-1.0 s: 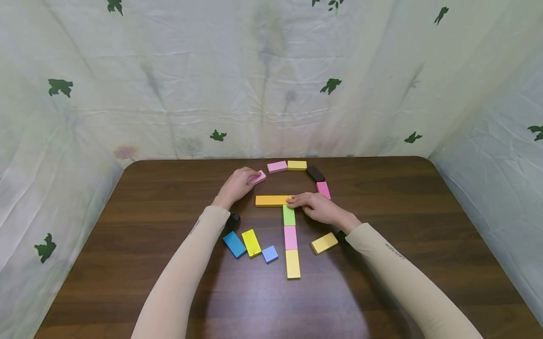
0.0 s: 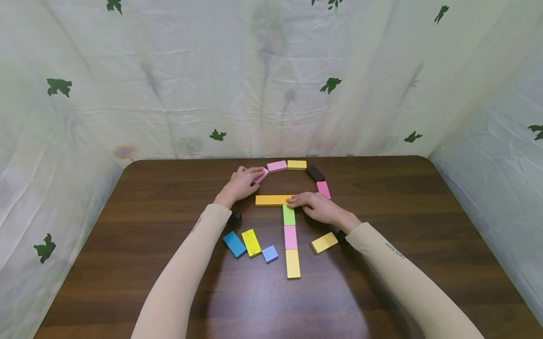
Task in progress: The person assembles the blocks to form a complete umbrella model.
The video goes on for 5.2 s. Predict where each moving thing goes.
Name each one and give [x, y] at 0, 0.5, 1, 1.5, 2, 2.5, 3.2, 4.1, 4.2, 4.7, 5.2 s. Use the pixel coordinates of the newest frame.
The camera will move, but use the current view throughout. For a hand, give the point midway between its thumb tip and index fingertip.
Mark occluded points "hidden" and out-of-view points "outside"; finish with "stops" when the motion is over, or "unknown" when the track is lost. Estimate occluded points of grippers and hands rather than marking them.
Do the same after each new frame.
bright yellow rectangular block: [251, 242] [251, 242] [251, 242] [251, 242] [251, 242] [251, 242] [251, 243] [246, 217] [245, 214] [244, 202] [249, 195]
left hand: [254, 177] [254, 176] [252, 176] [242, 184] [238, 210] [243, 244] [245, 244] [238, 216] [238, 213] [237, 201] [241, 194]

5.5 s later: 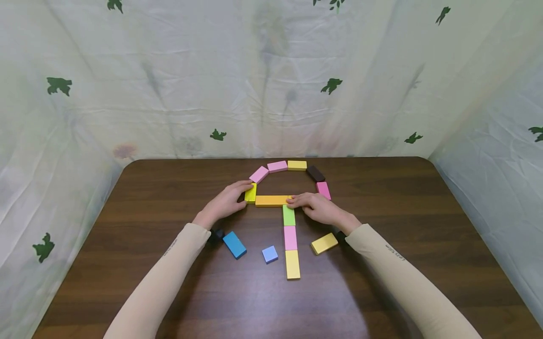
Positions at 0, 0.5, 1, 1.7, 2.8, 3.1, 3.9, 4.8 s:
blue rectangular block: [234, 245] [234, 245] [234, 245] [234, 245] [234, 245] [235, 247] [247, 264] [271, 290]
left hand: [242, 193] [243, 192] [243, 193] [235, 195] [230, 247] [229, 247] [241, 263] [267, 293]

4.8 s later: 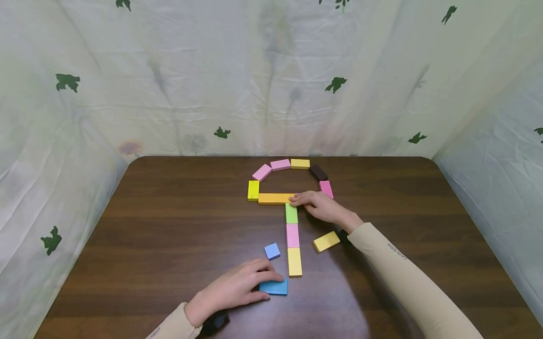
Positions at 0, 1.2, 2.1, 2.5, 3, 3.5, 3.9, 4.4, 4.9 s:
blue rectangular block: [273, 286] [285, 291] stops
left hand: [269, 289] [278, 296] [277, 294] [279, 295] [274, 289] [275, 294] [275, 296] [280, 275] [302, 261]

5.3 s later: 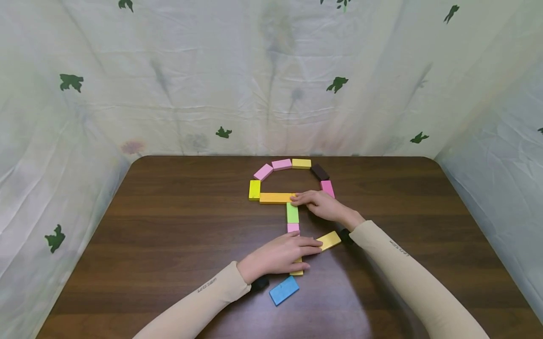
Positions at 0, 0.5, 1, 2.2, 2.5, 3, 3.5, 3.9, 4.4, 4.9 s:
pale yellow rectangular block: [328, 241] [327, 247] [325, 253] [327, 257] [320, 251] [289, 256] [263, 272] [257, 280] hidden hidden
left hand: [308, 259] [310, 261] [309, 265] [317, 259] [308, 253] [277, 257] [253, 268] [249, 275] [277, 299] [278, 295]

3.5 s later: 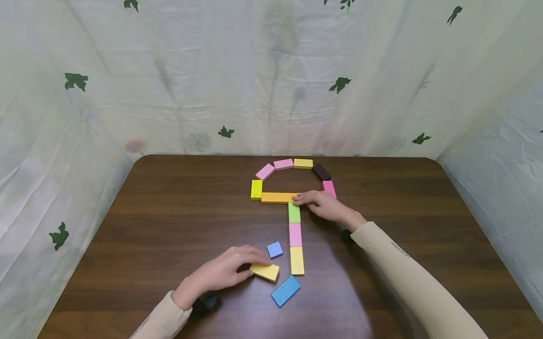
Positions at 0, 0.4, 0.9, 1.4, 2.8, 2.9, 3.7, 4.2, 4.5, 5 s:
pale yellow rectangular block: [265, 271] [259, 279] hidden hidden [259, 291] [259, 292] [261, 292] [262, 298] [262, 298] [259, 291]
left hand: [255, 267] [251, 274] [278, 298] [280, 294] [258, 295] [257, 295] [265, 294] [271, 298] [270, 297] [260, 294]

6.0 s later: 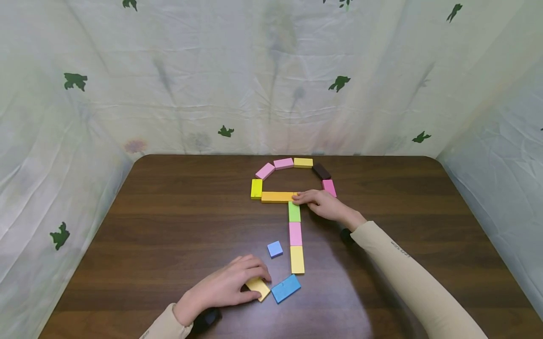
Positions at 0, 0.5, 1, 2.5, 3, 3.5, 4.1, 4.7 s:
small light blue square block: [275, 249] [275, 249] [275, 250] [244, 266] stops
left hand: [257, 287] [262, 253] [270, 252] [240, 268] [240, 275] stops

